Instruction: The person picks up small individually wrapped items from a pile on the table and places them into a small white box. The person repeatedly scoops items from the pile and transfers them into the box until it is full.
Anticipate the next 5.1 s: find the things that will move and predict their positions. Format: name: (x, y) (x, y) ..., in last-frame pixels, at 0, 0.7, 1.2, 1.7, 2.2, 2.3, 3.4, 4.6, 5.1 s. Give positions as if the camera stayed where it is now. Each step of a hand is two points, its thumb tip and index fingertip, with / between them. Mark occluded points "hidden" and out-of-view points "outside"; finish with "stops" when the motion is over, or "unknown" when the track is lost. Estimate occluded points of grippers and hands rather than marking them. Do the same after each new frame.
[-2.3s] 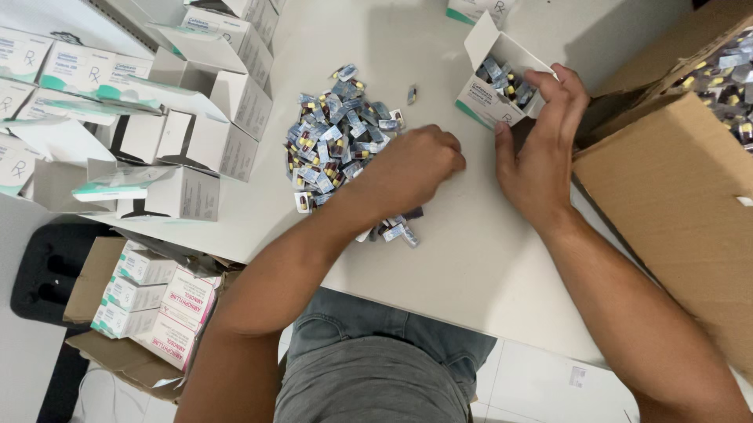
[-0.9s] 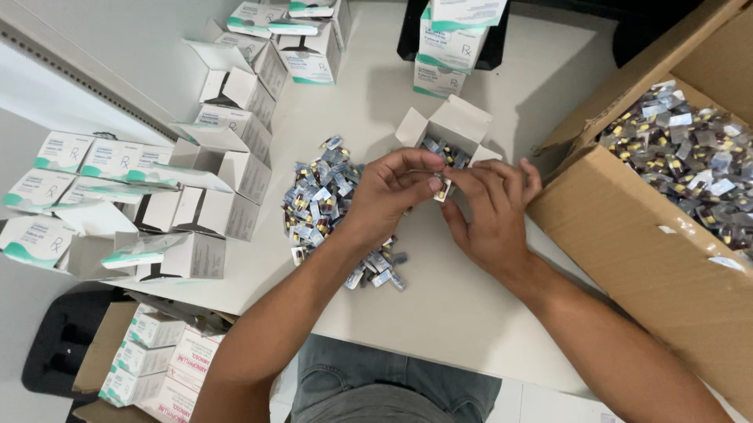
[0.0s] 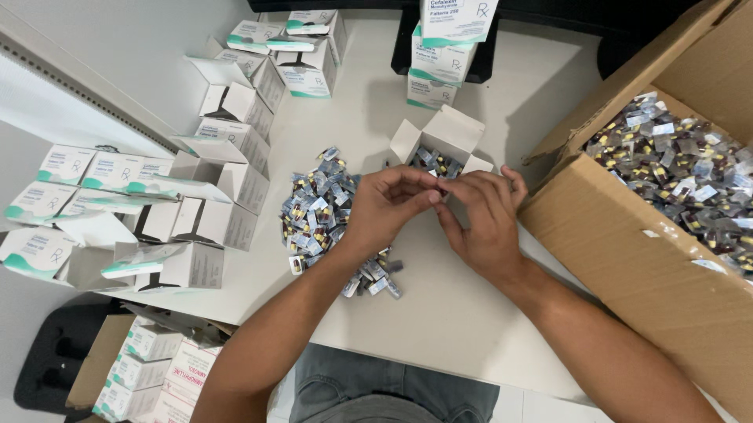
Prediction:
handful of blister-packed capsules: (435, 189) (429, 182) (399, 158) (431, 187) (391, 193) (393, 201) hidden hidden hidden
handful of blister-packed capsules: hidden hidden hidden hidden hidden hidden (330, 181) (406, 195) (410, 169)
left hand: (435, 197)/(435, 183) (429, 191)/(427, 178) (402, 166)/(399, 151) (432, 198)/(428, 185) (425, 185)/(423, 173) (433, 200)/(432, 189) (337, 202)/(333, 183) (414, 198)/(422, 197) (417, 167)/(430, 164)
right hand: (437, 203)/(444, 182) (431, 206)/(448, 184) (437, 195)/(446, 177) (444, 197)/(447, 188) (446, 193)/(459, 168) (438, 202)/(447, 184) (438, 191)/(441, 162) (440, 205)/(442, 180) (448, 151)/(447, 129)

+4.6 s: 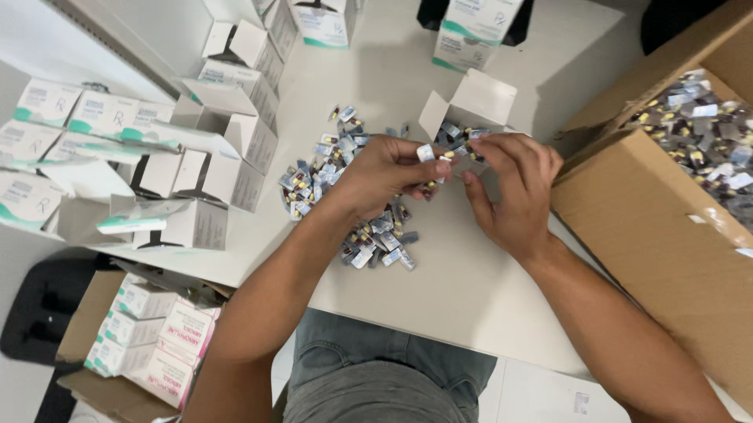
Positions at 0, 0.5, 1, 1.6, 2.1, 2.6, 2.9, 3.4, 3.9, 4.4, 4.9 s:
handful of blister-packed capsules: (433, 162) (442, 134) (425, 141) (420, 135) (423, 137) (422, 130) (423, 127) (413, 123) (427, 141) (421, 132) (412, 139)
left hand: (444, 166)/(449, 165) (452, 132)/(464, 130) (433, 143)/(442, 146) (430, 129)/(443, 128) (434, 127)/(445, 128) (432, 125)/(444, 114) (430, 123)/(440, 113) (420, 113)/(437, 106) (438, 138)/(451, 142) (435, 130)/(444, 125) (435, 143)/(424, 135)
right hand: (469, 175)/(478, 147) (493, 115)/(497, 89) (460, 148)/(465, 125) (457, 144)/(463, 124) (429, 166)/(440, 161) (430, 162)/(437, 142) (466, 139)/(471, 138) (443, 152)/(449, 145) (439, 154)/(439, 132) (463, 135)/(467, 119) (474, 128)/(478, 123)

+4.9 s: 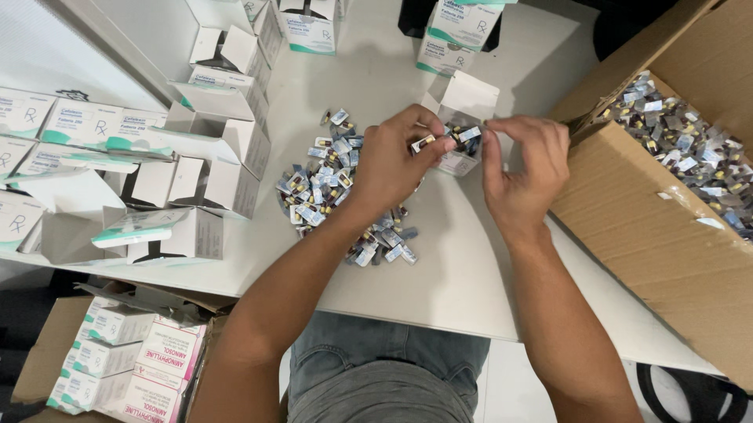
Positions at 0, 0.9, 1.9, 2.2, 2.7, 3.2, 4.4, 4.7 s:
handful of blister-packed capsules: (424, 142) (428, 157) (445, 144) hidden hidden hidden hidden hidden
left hand: (447, 146)/(433, 138) (411, 110)/(448, 131) (441, 141)/(455, 128) (426, 130)/(416, 116) (394, 216)/(370, 132) (383, 162)/(378, 134) (442, 140)/(450, 148) (458, 159)/(452, 162)
right hand: (486, 131)/(493, 126) (444, 160)/(456, 144) (450, 164)/(458, 140) (468, 147)/(478, 117) (469, 140)/(475, 124) (467, 142)/(470, 131) (486, 131)/(497, 124) (456, 146)/(456, 130)

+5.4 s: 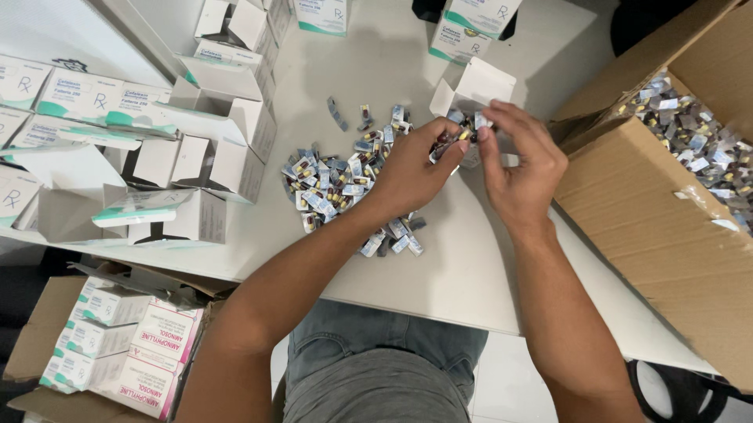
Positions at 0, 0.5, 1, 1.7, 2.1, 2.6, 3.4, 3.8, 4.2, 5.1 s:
handful of blister-packed capsules: (446, 145) (441, 153) (431, 155) (435, 159) (437, 162) (438, 158) (437, 168) (432, 168) (431, 163) (430, 169)
left hand: (465, 145)/(459, 140) (450, 131)/(457, 144) (438, 116)/(450, 143) (448, 132)/(452, 153) (429, 107)/(455, 152) (430, 110)/(457, 157) (439, 114)/(451, 167) (427, 108)/(455, 161) (438, 137)/(446, 148) (443, 144)/(458, 151)
right hand: (487, 132)/(492, 119) (487, 133)/(483, 124) (474, 132)/(486, 123) (484, 130)/(492, 125) (443, 161)/(442, 139) (487, 128)/(488, 114) (448, 157)/(448, 146) (467, 144)/(464, 137) (458, 151)/(461, 131) (452, 170)/(447, 151)

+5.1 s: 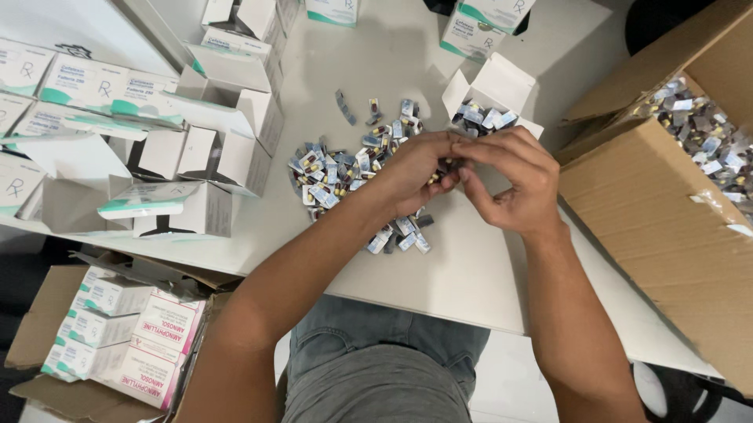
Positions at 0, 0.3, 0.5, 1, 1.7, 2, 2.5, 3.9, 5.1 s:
handful of blister-packed capsules: (442, 168) (438, 169) (439, 170) (441, 171) (437, 177) (428, 179) (433, 177) (429, 173) (431, 171)
left hand: (457, 143)/(472, 151) (457, 139)/(470, 153) (455, 141)/(467, 149) (449, 111)/(479, 157) (447, 115)/(473, 159) (439, 114)/(469, 150) (454, 128)/(463, 153) (447, 123)/(468, 152) (447, 120)/(470, 150)
right hand: (466, 170)/(462, 150) (467, 159)/(469, 145) (480, 148)/(487, 134) (456, 176)/(456, 156) (487, 148)/(495, 134) (444, 192)/(447, 169) (504, 134)/(514, 129) (452, 176)/(464, 160) (492, 142)/(493, 128)

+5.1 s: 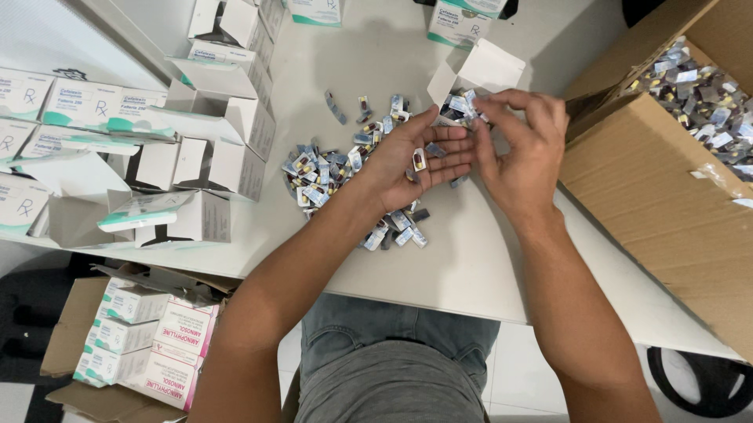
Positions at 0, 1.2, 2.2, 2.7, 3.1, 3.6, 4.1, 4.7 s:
pile of blister-packed capsules: (348, 175) (348, 175) (348, 175) (348, 175) (362, 183) (359, 187) (364, 187) (377, 149)
left hand: (433, 105)/(460, 133) (428, 102)/(448, 135) (438, 96)/(469, 136) (442, 116)/(471, 144) (374, 117)/(341, 86) (407, 167)/(405, 106) (346, 255)/(331, 144) (386, 200)/(365, 137)
right hand: (480, 123)/(478, 109) (424, 170)/(423, 148) (429, 173)/(438, 153) (433, 188)/(436, 181) (476, 135)/(478, 123) (427, 198)/(436, 155) (400, 220)/(412, 144) (400, 190)/(398, 145)

